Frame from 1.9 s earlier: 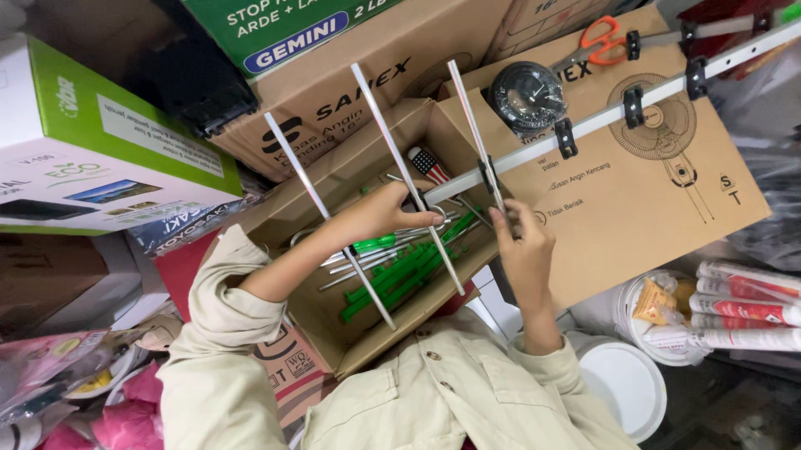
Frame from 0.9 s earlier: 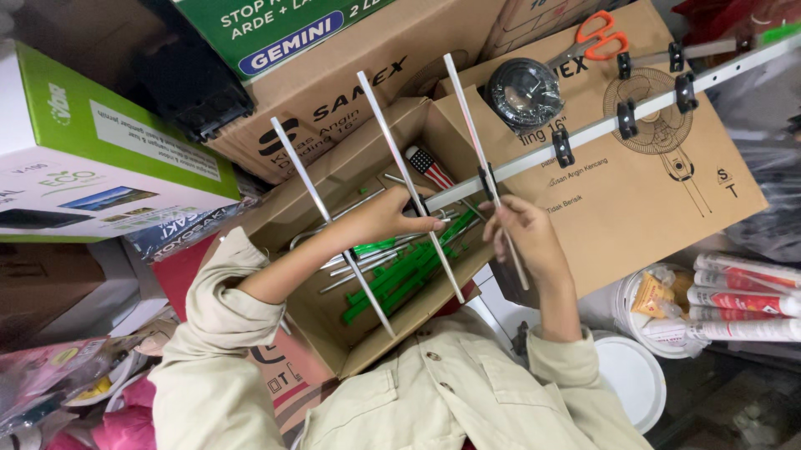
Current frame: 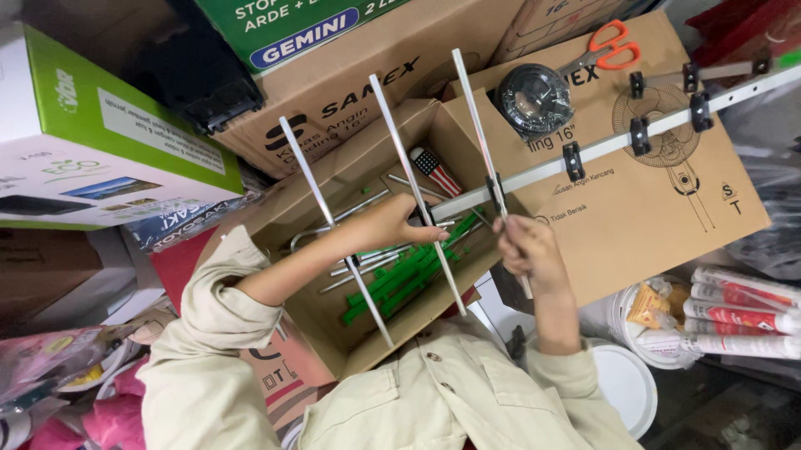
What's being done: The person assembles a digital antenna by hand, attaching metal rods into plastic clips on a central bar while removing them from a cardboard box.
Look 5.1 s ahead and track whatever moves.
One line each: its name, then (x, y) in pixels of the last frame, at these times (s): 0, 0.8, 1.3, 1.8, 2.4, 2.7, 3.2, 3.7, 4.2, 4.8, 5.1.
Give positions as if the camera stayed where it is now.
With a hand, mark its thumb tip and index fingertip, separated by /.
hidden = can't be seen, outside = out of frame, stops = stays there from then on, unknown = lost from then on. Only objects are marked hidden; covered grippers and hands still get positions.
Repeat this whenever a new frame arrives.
antenna bar with black clips: (572, 161) (567, 155) (566, 161) (563, 165) (564, 163) (563, 168) (563, 167) (561, 170) (558, 172) (548, 182) (529, 181)
silver metal rod: (493, 174) (486, 166) (485, 166) (484, 167) (482, 164) (483, 167) (483, 166) (482, 171) (479, 173) (468, 177) (445, 180)
left hand: (445, 239)/(442, 215) (441, 237)/(439, 223) (441, 240)/(438, 223) (438, 243)/(437, 223) (440, 242)/(437, 221) (440, 243)/(437, 224) (439, 244)/(438, 223) (440, 243)/(438, 228) (437, 247)/(432, 229) (419, 254)/(414, 228) (407, 255)/(396, 218)
right hand: (506, 224)/(492, 229) (507, 210)/(490, 220) (507, 214)/(494, 229) (490, 220)/(487, 211) (500, 213)/(489, 228) (496, 214)/(483, 227) (498, 215)/(483, 218) (498, 215)/(478, 217) (499, 217)/(480, 218) (539, 185)/(539, 174) (515, 187)/(518, 175)

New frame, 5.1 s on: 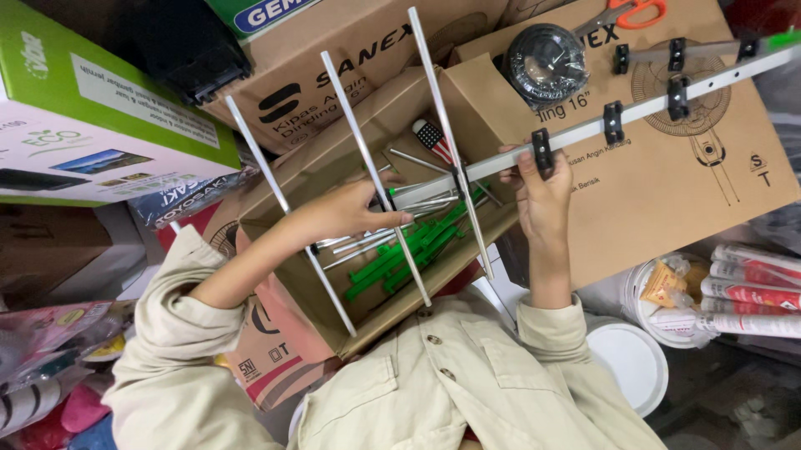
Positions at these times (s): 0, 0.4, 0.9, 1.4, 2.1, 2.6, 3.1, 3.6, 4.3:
antenna bar with black clips: (542, 148) (536, 140) (530, 140) (519, 148) (513, 153) (486, 175) (484, 211) (439, 205) (419, 211)
silver metal rod: (452, 146) (444, 140) (438, 141) (428, 150) (416, 156) (384, 157) (385, 200) (349, 211) (326, 216)
left hand: (410, 224)/(400, 186) (441, 207)/(405, 186) (507, 168)/(491, 141) (492, 174)/(472, 161) (486, 174)/(462, 163) (456, 196)/(433, 181) (428, 231)/(434, 219) (421, 226)/(407, 206) (409, 229)/(397, 215)
right hand: (526, 154)/(530, 142) (519, 143)/(524, 133) (517, 142)/(519, 134) (510, 156)/(519, 137) (602, 119)/(588, 117) (576, 150)/(569, 143) (566, 184)/(565, 170) (510, 173)/(518, 162) (499, 210)/(493, 180)

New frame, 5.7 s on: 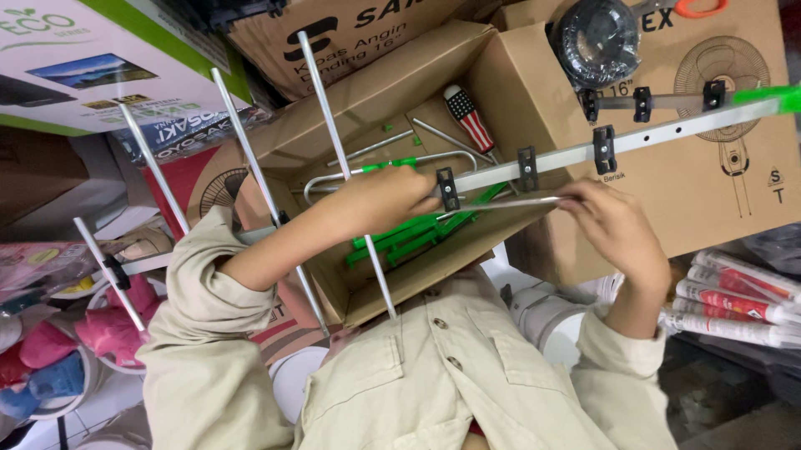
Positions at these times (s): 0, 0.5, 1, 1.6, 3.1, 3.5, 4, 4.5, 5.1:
silver metal rod: (347, 176) (346, 185) (346, 188) (354, 194) (358, 184) (357, 186) (354, 190) stops
silver metal rod: (501, 205) (558, 246) (463, 121) (430, 164) (450, 160) (444, 150) (448, 150) (447, 176) (445, 180)
left hand: (438, 202)/(416, 199) (433, 205)/(414, 203) (433, 207)/(416, 203) (443, 217)/(445, 210) (444, 195)/(422, 190) (442, 197)/(426, 192) (443, 172)/(458, 180) (449, 158)/(459, 178) (445, 166)/(461, 169)
right hand: (571, 208)/(567, 197) (683, 226)/(688, 224) (565, 254)/(570, 252) (486, 295)/(498, 296) (482, 299)/(495, 291) (479, 277)/(481, 264) (481, 279)/(477, 269) (460, 292)/(477, 234) (449, 233)/(468, 174)

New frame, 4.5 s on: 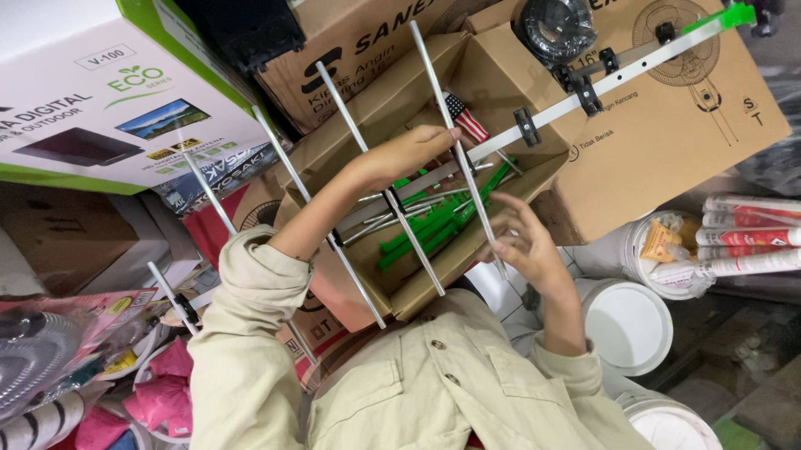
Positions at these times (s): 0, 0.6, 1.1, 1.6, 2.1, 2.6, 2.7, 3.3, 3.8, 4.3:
left hand: (458, 133)/(469, 152) (457, 141)/(469, 145) (452, 127)/(461, 137) (458, 135)/(464, 138) (457, 131)/(469, 140) (460, 133)/(469, 133) stops
right hand: (493, 246)/(495, 195) (472, 196)/(476, 146) (471, 178)/(475, 147) (472, 177)/(475, 158) (471, 176)/(475, 158) (477, 179)/(479, 146) (474, 178)/(478, 145) (465, 187)/(474, 150) (470, 194)/(475, 145) (469, 192)/(479, 145)

